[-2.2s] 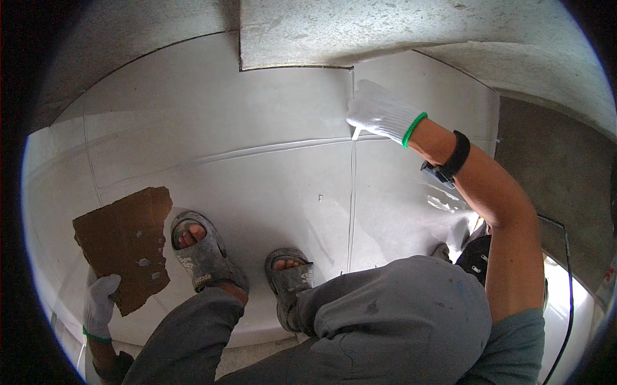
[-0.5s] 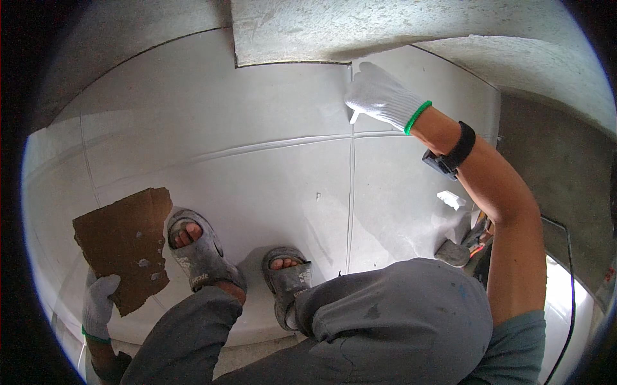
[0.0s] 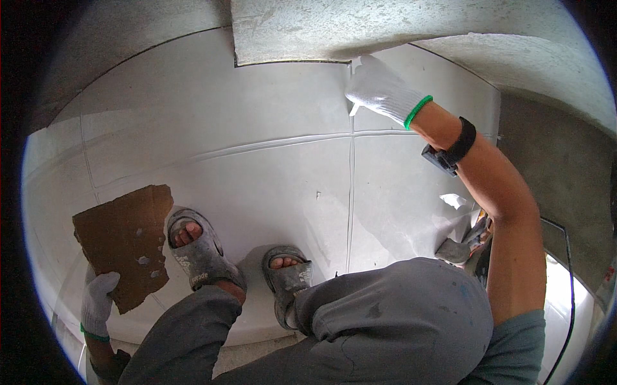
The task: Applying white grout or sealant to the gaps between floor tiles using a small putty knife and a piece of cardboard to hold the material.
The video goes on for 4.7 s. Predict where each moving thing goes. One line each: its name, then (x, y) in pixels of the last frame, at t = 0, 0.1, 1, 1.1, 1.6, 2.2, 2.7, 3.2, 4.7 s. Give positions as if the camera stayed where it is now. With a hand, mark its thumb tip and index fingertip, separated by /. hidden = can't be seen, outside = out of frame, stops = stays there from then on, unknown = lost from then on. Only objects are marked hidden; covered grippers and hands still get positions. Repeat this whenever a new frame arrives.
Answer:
torn brown cardboard piece: (126, 242) (126, 242) (127, 237) (132, 222) (239, 151) (241, 167) (181, 179) (162, 193) (166, 186)
narrow metal putty knife: (357, 107) (357, 104) (359, 81) (376, 82) (334, 175) (329, 186) (357, 85) (355, 77) (353, 92)
right hand: (364, 89)/(367, 90) (367, 86)/(369, 86) (376, 81)/(374, 78) (391, 86)/(389, 83) (345, 180)/(343, 172) (335, 195)/(337, 190) (359, 97)/(359, 82) (356, 89)/(358, 78) (355, 102)/(355, 90)

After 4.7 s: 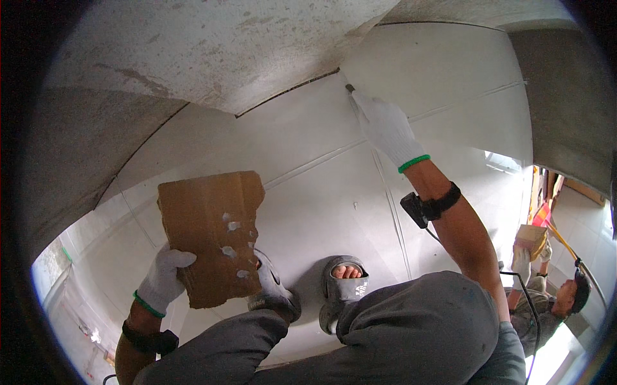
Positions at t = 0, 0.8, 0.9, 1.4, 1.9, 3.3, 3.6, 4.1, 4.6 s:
torn brown cardboard piece: (212, 238) (216, 234) (217, 233) (221, 230) (253, 217) (236, 226) (210, 244) (203, 287) (197, 287)
narrow metal putty knife: (356, 98) (364, 115) (364, 118) (369, 130) (383, 203) (400, 133) (390, 120) (382, 124) (383, 127)
left hand: (190, 259)/(204, 230) (195, 255)/(204, 225) (195, 254)/(206, 225) (198, 250)/(211, 222) (225, 227)/(243, 209) (209, 238)/(222, 217) (187, 269)/(201, 234) (189, 315)/(191, 281) (184, 316)/(186, 285)
right hand: (362, 108)/(357, 95) (374, 133)/(370, 117) (375, 136)/(370, 118) (379, 146)/(374, 128) (402, 218)/(380, 190) (414, 135)/(411, 128) (405, 103)/(396, 98) (378, 99)/(380, 99) (379, 101)/(382, 102)

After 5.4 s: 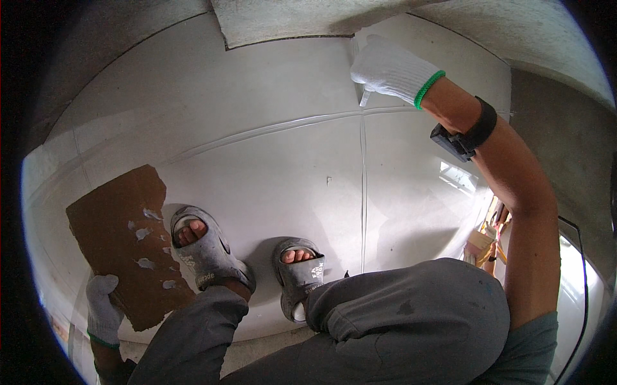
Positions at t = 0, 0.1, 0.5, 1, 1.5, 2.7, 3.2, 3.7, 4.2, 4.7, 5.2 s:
torn brown cardboard piece: (129, 246) (129, 247) (131, 238) (192, 182) (264, 160) (453, 77) (467, 78) (407, 10) (293, 110) (297, 140) (294, 142)
narrow metal putty knife: (366, 94) (365, 93) (373, 60) (331, 167) (340, 169) (330, 265) (345, 222) (363, 149) (365, 194) (336, 178) (331, 173)
left hand: (110, 280)/(117, 242) (111, 280)/(118, 242) (111, 273)/(119, 233) (155, 201)/(181, 170) (224, 152)/(240, 156) (466, 41)/(461, 38) (493, 39)/(489, 38) outside (265, 95)/(278, 89) (280, 127)/(287, 131) (274, 131)/(279, 134)
right hand: (369, 71)/(372, 72) (369, 70)/(371, 70) (379, 51)/(381, 51) (349, 169)/(342, 167) (351, 178)/(344, 177) (330, 279)/(338, 266) (347, 249)/(355, 227) (377, 179)/(372, 155) (371, 223)/(370, 198) (347, 220)/(348, 183) (343, 219)/(343, 179)

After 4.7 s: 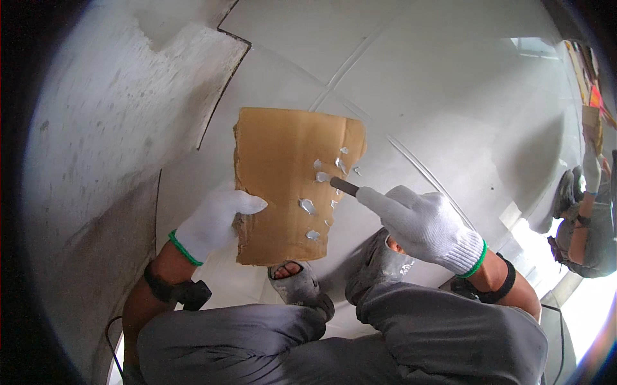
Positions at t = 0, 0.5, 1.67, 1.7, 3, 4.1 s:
torn brown cardboard piece: (291, 183) (288, 189) (250, 194) (250, 194) (259, 185) (252, 193)
narrow metal putty knife: (353, 190) (342, 192) (352, 98) (352, 98) (346, 174) (354, 99)
left hand: (259, 198)/(282, 178) (256, 208)/(276, 187) (222, 216)/(240, 189) (222, 216)/(240, 189) (221, 201)/(250, 182) (221, 213)/(241, 191)
right hand: (395, 222)/(367, 190) (388, 225)/(355, 194) (380, 126)/(362, 98) (380, 125)/(362, 98) (378, 197)/(357, 175) (380, 131)/(366, 102)

